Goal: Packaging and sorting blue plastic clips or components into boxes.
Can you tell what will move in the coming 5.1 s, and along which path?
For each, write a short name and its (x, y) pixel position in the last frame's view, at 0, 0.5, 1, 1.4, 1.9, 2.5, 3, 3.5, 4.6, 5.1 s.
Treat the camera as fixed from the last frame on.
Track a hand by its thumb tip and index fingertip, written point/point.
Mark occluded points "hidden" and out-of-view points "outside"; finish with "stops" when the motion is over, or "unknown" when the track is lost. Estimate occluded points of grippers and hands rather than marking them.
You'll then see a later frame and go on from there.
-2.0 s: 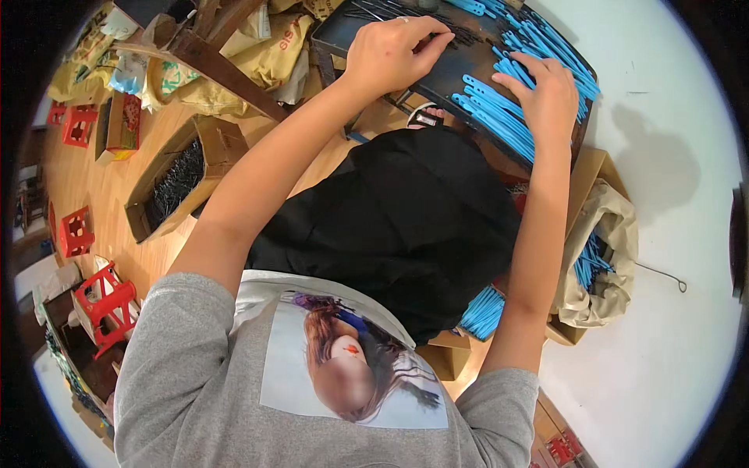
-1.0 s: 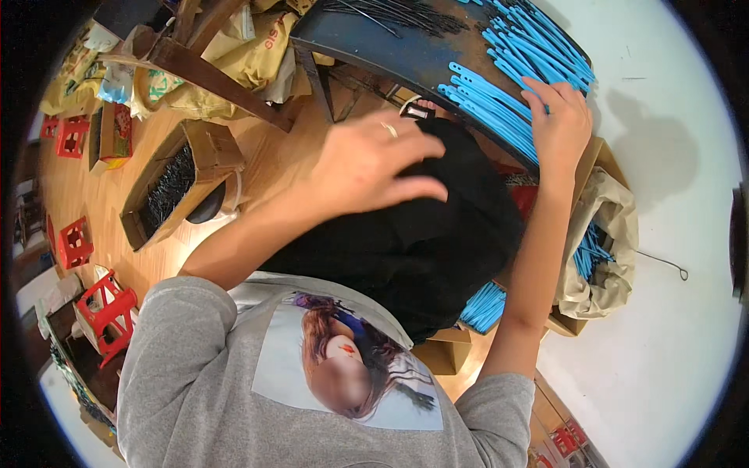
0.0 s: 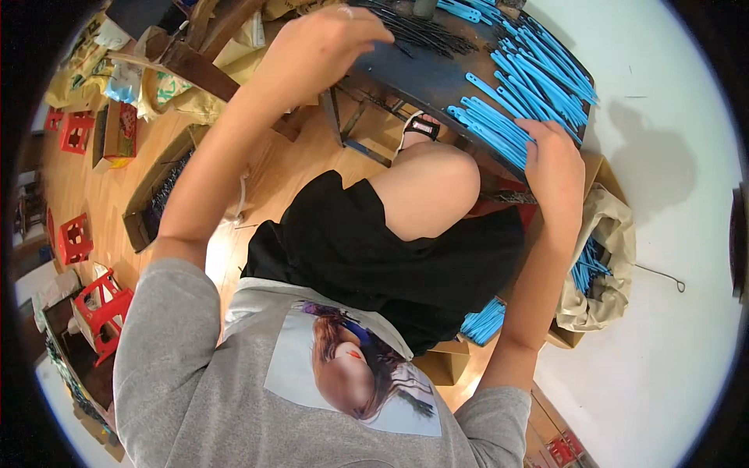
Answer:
bunch of blue plastic strips: hidden (563, 150) (604, 152) (540, 70) (549, 105) (545, 98) (570, 138) (510, 129) (559, 91) (571, 97)
thin black rod: hidden hidden (490, 26) (507, 52) (529, 88) hidden hidden hidden hidden hidden
left hand: (367, 54)/(381, 44) (385, 7)/outside (480, 37)/(484, 28) (499, 71)/(502, 63) (527, 112)/(528, 100) (535, 121)/(533, 105) (404, 43)/(413, 32) (406, 37)/(411, 28) (503, 28)/(501, 29) (514, 31)/(509, 27)
right hand: (543, 150)/(535, 127) (559, 146)/(561, 129) (604, 140)/(599, 132) (548, 92)/(549, 83) (558, 125)/(559, 114) (548, 115)/(552, 104) (554, 131)/(560, 125) (512, 151)/(518, 137) (546, 80)/(550, 57) (557, 88)/(562, 62)

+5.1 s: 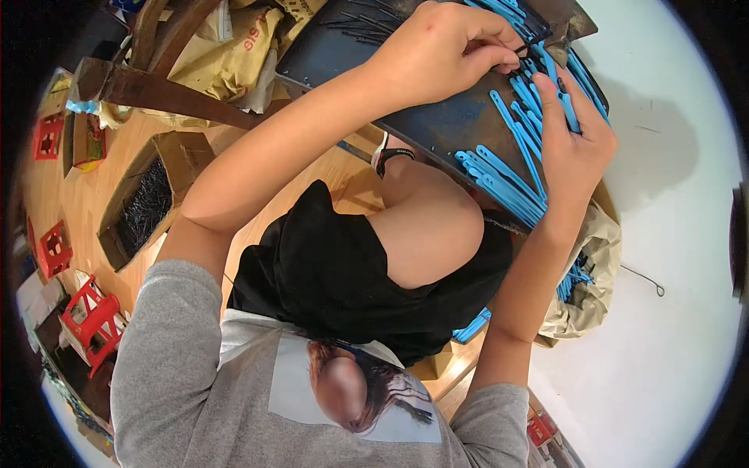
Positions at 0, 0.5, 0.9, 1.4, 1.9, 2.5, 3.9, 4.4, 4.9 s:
bunch of blue plastic strips: (570, 113) (554, 116) (605, 182) (558, 168) (537, 167) (616, 224) (571, 116) stops
blue plastic strip: (549, 67) (538, 63) (608, 147) hidden hidden (608, 204) hidden hidden hidden
blue plastic strip: hidden hidden (507, 133) (507, 133) (507, 133) (543, 166) (553, 66) stops
thin black rod: (527, 46) (525, 54) (625, 132) hidden hidden (621, 186) hidden hidden hidden
left hand: (517, 35)/(511, 28) (526, 85)/(524, 72) (444, 75)/(449, 66) (409, 27)/(413, 17) (385, 24)/(387, 16) (408, 27)/(410, 19) (526, 78)/(530, 66) (530, 83)/(537, 72) (523, 91)/(528, 82)
right hand: (556, 101)/(566, 73) (537, 91)/(542, 76) (597, 124)/(575, 125) (545, 155)/(557, 147) (535, 179)/(548, 171) (578, 183)/(584, 178) (554, 91)/(565, 81) (556, 89)/(568, 87) (555, 84)/(558, 83)

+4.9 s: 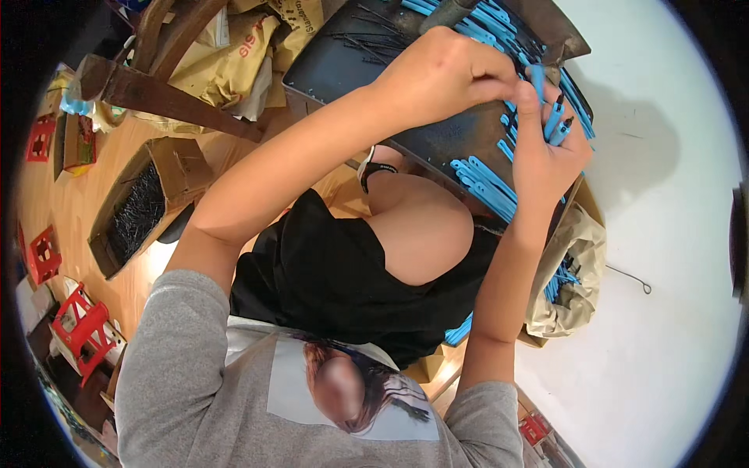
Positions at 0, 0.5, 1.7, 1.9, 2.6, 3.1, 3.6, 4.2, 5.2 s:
bunch of blue plastic strips: (557, 124) (566, 176) (528, 126) (536, 119) (543, 117) (537, 114) (556, 131) (518, 112) (496, 128)
blue plastic strip: hidden (512, 159) (517, 84) (525, 74) (527, 72) (524, 75) (566, 106) hidden hidden
left hand: (509, 100)/(513, 92) (375, 70)/(386, 62) (484, 67)/(489, 58) (493, 72)/(500, 65) (496, 81)/(506, 70) (499, 77)/(504, 68) (448, 93)/(448, 84) (419, 45)/(415, 39) (422, 13)/(418, 9)
right hand: (539, 93)/(541, 91) (561, 157)/(563, 155) (524, 121)/(529, 80) (530, 110)/(539, 75) (531, 105)/(544, 75) (522, 92)/(538, 82) (540, 102)/(544, 106) (502, 107)/(511, 100) (485, 146)/(495, 132)

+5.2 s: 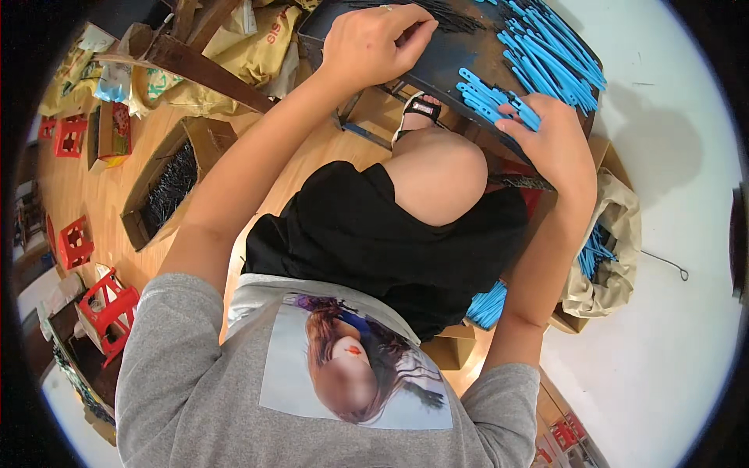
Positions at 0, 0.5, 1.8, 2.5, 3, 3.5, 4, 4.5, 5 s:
bunch of blue plastic strips: (523, 112) (588, 191) (563, 152) (559, 108) (573, 100) (579, 103) (579, 102) (582, 99) (595, 100)
blue plastic strip: hidden (577, 127) (549, 107) (531, 61) (545, 51) (550, 55) (552, 57) (550, 55) (558, 61)
thin black rod: hidden hidden hidden (501, 24) (523, 37) (527, 31) (529, 35) (527, 38) (529, 44)
left hand: (433, 3)/outside (462, 73)/(464, 61) (435, 55)/(443, 40) (497, 56)/(503, 45) (520, 51)/(525, 41) (518, 28)/(515, 22) (516, 28)/(516, 22) (524, 66)/(531, 58) (526, 69)/(533, 61)
right hand: (515, 131)/(523, 117) (561, 138)/(569, 129) (546, 121)/(536, 110) (538, 91)/(549, 72) (554, 81)/(564, 56) (561, 90)/(569, 61) (559, 85)/(569, 65) (558, 81)/(567, 61) (569, 85)/(576, 65)

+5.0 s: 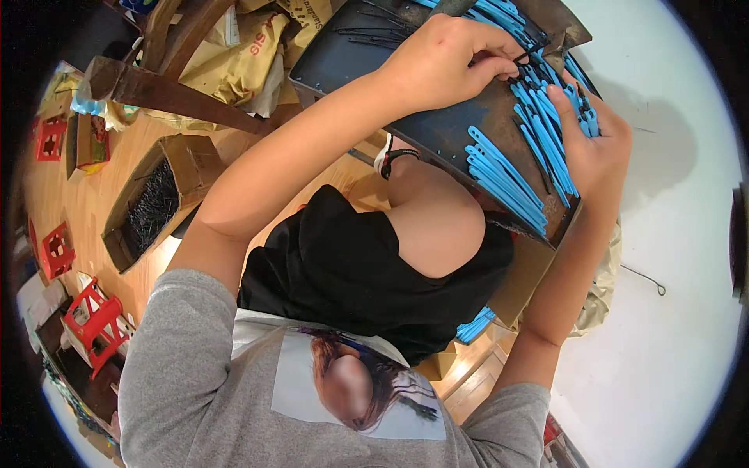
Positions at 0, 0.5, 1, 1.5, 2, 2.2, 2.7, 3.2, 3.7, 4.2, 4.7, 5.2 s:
bunch of blue plastic strips: (586, 117) (583, 116) (582, 114) (577, 111) (562, 65) (537, 47) (547, 83) (550, 81) (545, 94) (539, 99) (558, 164) (519, 160)
blue plastic strip: (552, 75) (550, 72) (546, 68) (547, 69) (538, 62) (534, 58) (526, 52) (528, 50) (521, 61) (524, 71) hidden hidden
thin black rod: (524, 55) (521, 54) (517, 49) (520, 49) (507, 18) (490, 2) (505, 31) (508, 32) (499, 42) hidden hidden hidden
left hand: (518, 80)/(526, 73) (516, 81)/(524, 73) (504, 39)/(503, 28) (511, 42)/(507, 33) (497, 11)/(495, 6) outside (504, 47)/(507, 41) (503, 49)/(507, 43) (497, 62)/(507, 54) (506, 90)/(508, 81) (414, 27)/(423, 13) (387, 17)/(394, 7)
right hand: (561, 100)/(570, 80) (558, 97)/(568, 78) (556, 95)/(566, 73) (551, 95)/(561, 74) (533, 57)/(544, 43) (517, 33)/(529, 24) (532, 75)/(543, 55) (533, 74)/(542, 58) (526, 85)/(537, 68) (513, 82)/(521, 83) (548, 151)/(555, 148) (510, 177)/(526, 164)

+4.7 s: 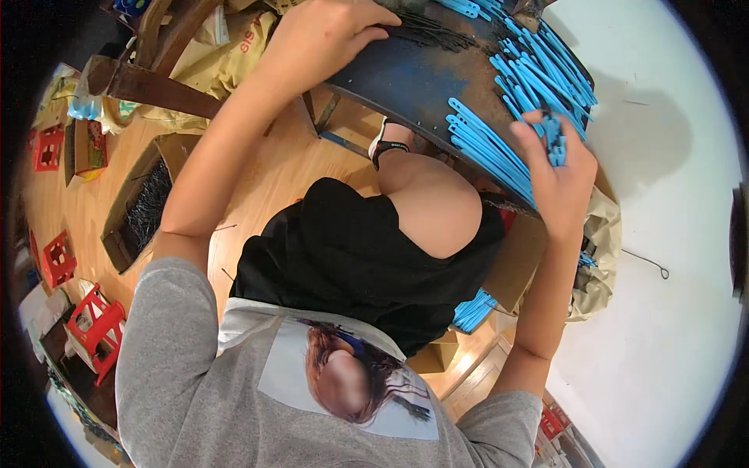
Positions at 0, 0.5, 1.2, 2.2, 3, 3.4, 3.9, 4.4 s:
bunch of blue plastic strips: (552, 138) (513, 139) (548, 137) (563, 134) (554, 108) (563, 101) (573, 99) (575, 115)
blue plastic strip: (482, 129) (482, 129) (478, 128) (536, 77) (529, 62) (531, 59) (538, 63) hidden
thin black rod: hidden hidden (442, 85) (491, 37) (500, 43) (503, 42) (509, 43) hidden
left hand: (397, 13)/outside (372, 7)/outside (458, 114)/(450, 107) (482, 55)/(484, 60) (497, 60)/(498, 53) (498, 63)/(504, 56) (507, 67)/(517, 60) (540, 104)/(533, 98)
right hand: (541, 125)/(547, 122) (506, 156)/(520, 142) (499, 148)/(499, 110) (534, 105)/(542, 90) (530, 87)/(541, 69) (541, 85)/(549, 66) (550, 81)/(554, 64) (581, 124)/(592, 117)

